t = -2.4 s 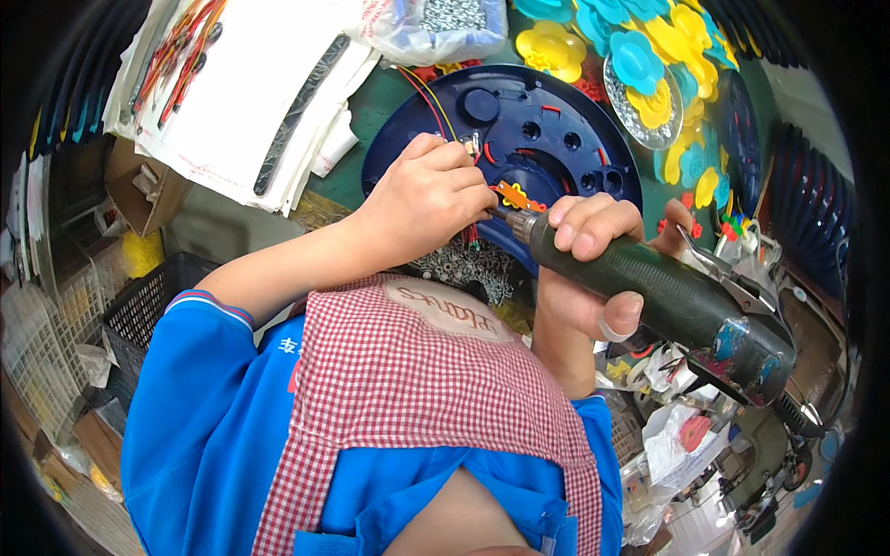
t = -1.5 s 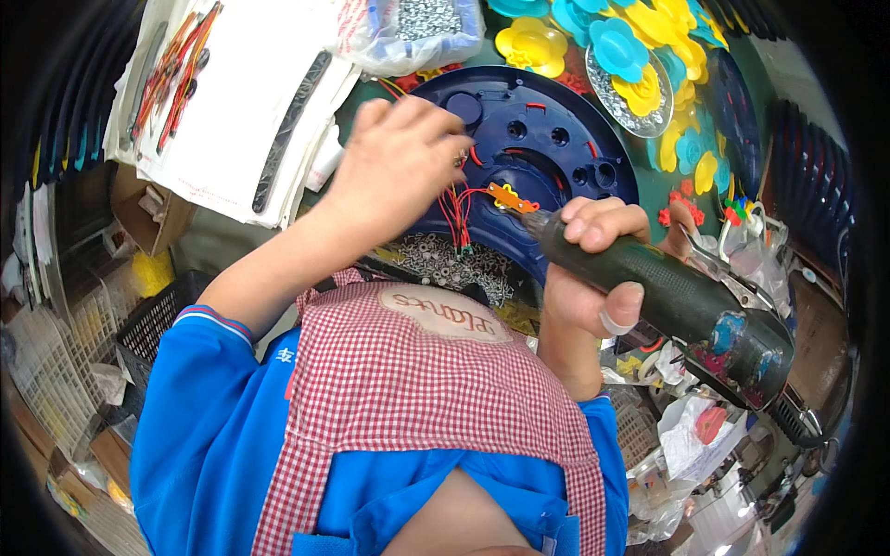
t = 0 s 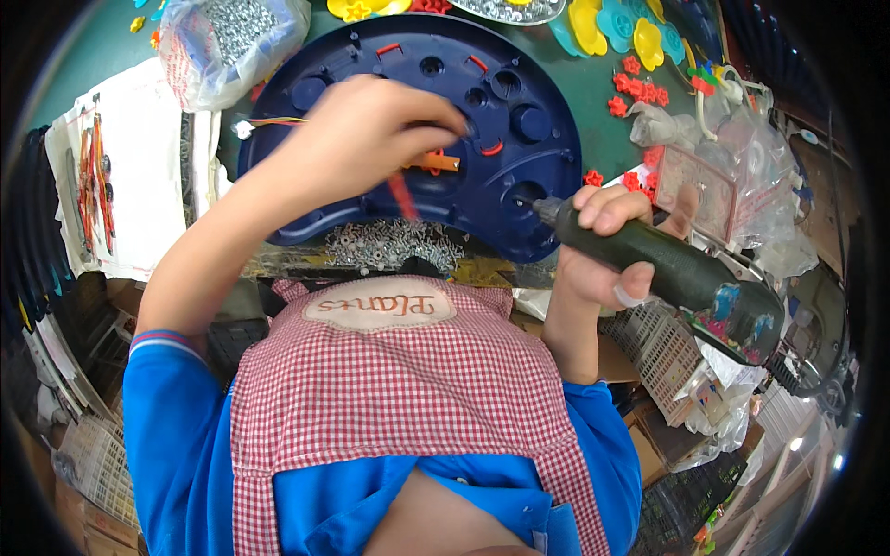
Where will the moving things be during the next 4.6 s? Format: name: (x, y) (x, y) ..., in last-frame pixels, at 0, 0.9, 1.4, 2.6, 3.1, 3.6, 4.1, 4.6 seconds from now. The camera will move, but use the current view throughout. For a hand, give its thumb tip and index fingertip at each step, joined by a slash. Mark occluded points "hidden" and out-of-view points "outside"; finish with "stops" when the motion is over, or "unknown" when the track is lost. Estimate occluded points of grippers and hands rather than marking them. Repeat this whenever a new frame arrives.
dark green electric screwdriver: (665, 271) (687, 226) (687, 31) (715, 182) (690, 145) (668, 123) (702, 190) (704, 172)
navy plastic toy panel: (424, 132) (401, 141) stops
wire harness with orange circuit board: (414, 161) (446, 134) (444, 147) (431, 149) (430, 122) (430, 122) (430, 122) (444, 149)
left hand: (436, 135)/(455, 114) (503, 96)/(505, 81) (496, 109)/(499, 87) (500, 115)/(498, 88) outside (494, 5)/outside (490, 145)/(496, 113) (464, 123)/(461, 103)
right hand: (644, 282)/(685, 172) (654, 245)/(676, 115) outside (714, 202)/(724, 64) (651, 111)/(672, 25) (597, 97)/outside (712, 269)/(718, 77) (671, 137)/(691, 59)

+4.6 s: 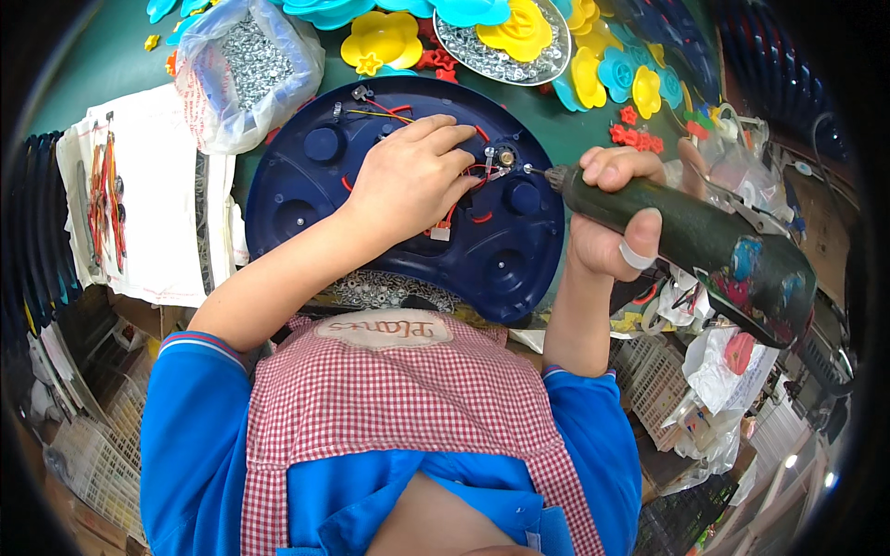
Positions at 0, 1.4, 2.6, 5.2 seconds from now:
dark green electric screwdriver: (684, 239) (695, 261) stops
wire harness with orange circuit board: (448, 208) (430, 198) (429, 185) (433, 200)
left hand: (467, 178)/(465, 159) (378, 159)/(388, 143) (401, 150)/(408, 138) unknown
right hand: (651, 222)/(685, 130) (515, 182)/(499, 163) (456, 133)/(447, 106) (488, 187)/(491, 181)

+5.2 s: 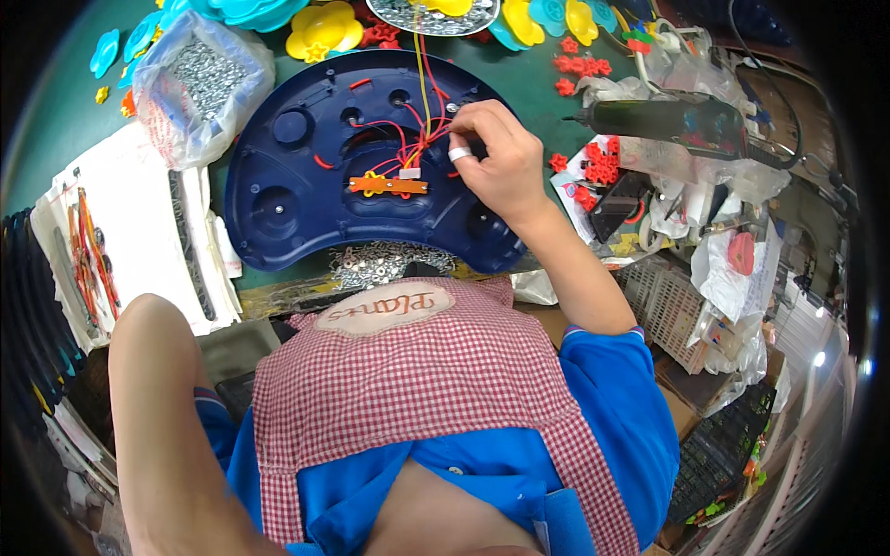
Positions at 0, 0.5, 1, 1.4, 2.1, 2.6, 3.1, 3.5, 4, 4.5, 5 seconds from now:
navy plastic toy panel: (378, 153) (378, 153) (378, 153) (387, 155) (407, 146) (408, 125) (289, 78) hidden hidden hidden hidden
wire harness with orange circuit board: (412, 153) (432, 148) (419, 158) (419, 158) (419, 158) (419, 158) (419, 158) hidden hidden hidden hidden
yellow plastic flower: (324, 31) (324, 31) (324, 31) (324, 31) (324, 31) (324, 31) (324, 31) (324, 31) (324, 31) (339, 30) (341, 11)
right hand: (459, 136)/(461, 128) (468, 137)/(453, 118) (465, 154)/(425, 135) (503, 125)/(505, 99) (522, 111)/(514, 102) (543, 102)/(535, 89) (553, 34)/(524, 12) (502, 37)/(478, 30) (549, 22)/(535, 16) (528, 20)/(526, 13) outside

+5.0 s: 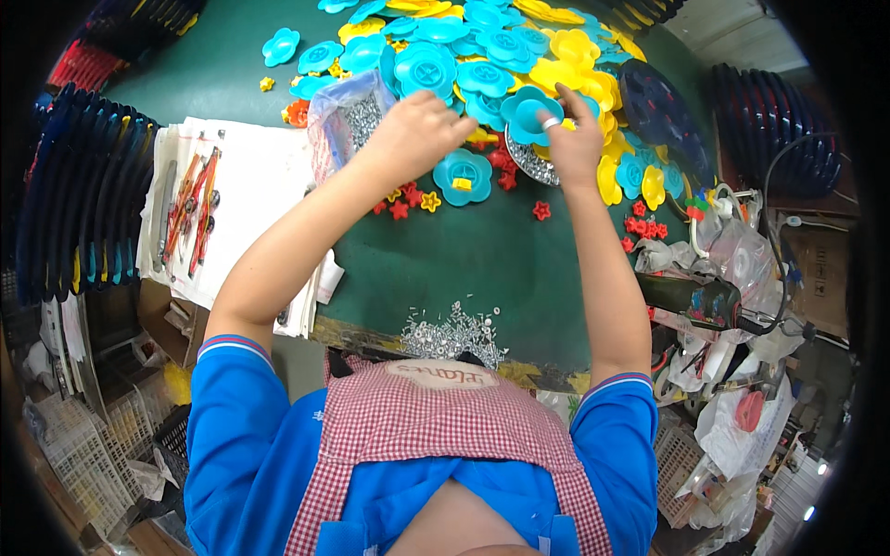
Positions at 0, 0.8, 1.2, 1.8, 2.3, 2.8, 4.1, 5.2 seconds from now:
navy plastic toy panel: (667, 122) (669, 122) (569, 129) (490, 228) (484, 233) (480, 255) stops
yellow plastic flower: (477, 135) (403, 275) (401, 299) (401, 299) (401, 299) hidden hidden hidden
turquoise plastic flower: (531, 114) (548, 297) hidden hidden hidden hidden hidden hidden
small yellow plastic star: hidden hidden hidden hidden hidden hidden (262, 101) (479, 288)
left hand: (440, 136)/(466, 121) (403, 297)/(418, 261) (508, 218)/(483, 161) (363, 242)/(357, 193) (369, 246)/(361, 201) (376, 252)/(369, 219) (262, 103)/(257, 94) (467, 294)/(475, 281)
right hand: (542, 110)/(556, 91) (631, 122)/(640, 108) (526, 242)/(526, 228) (577, 305)/(599, 262) (567, 304)/(590, 273) (570, 312)/(597, 285) (601, 260)/(611, 238) (519, 301)/(508, 288)

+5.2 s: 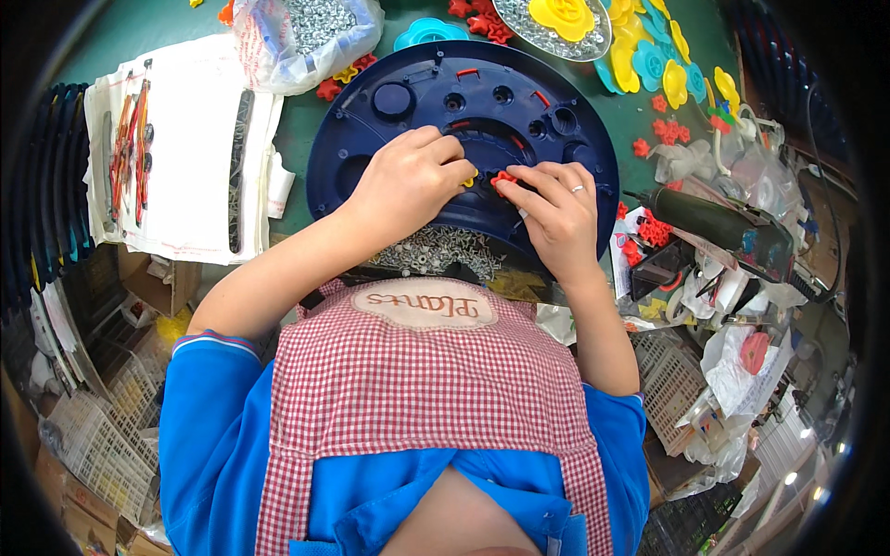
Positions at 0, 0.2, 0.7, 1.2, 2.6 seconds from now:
right hand: (519, 197)/(505, 180) (506, 195)/(498, 178) (494, 195)/(505, 180) (457, 259)/(454, 255) (432, 271)/(430, 265)

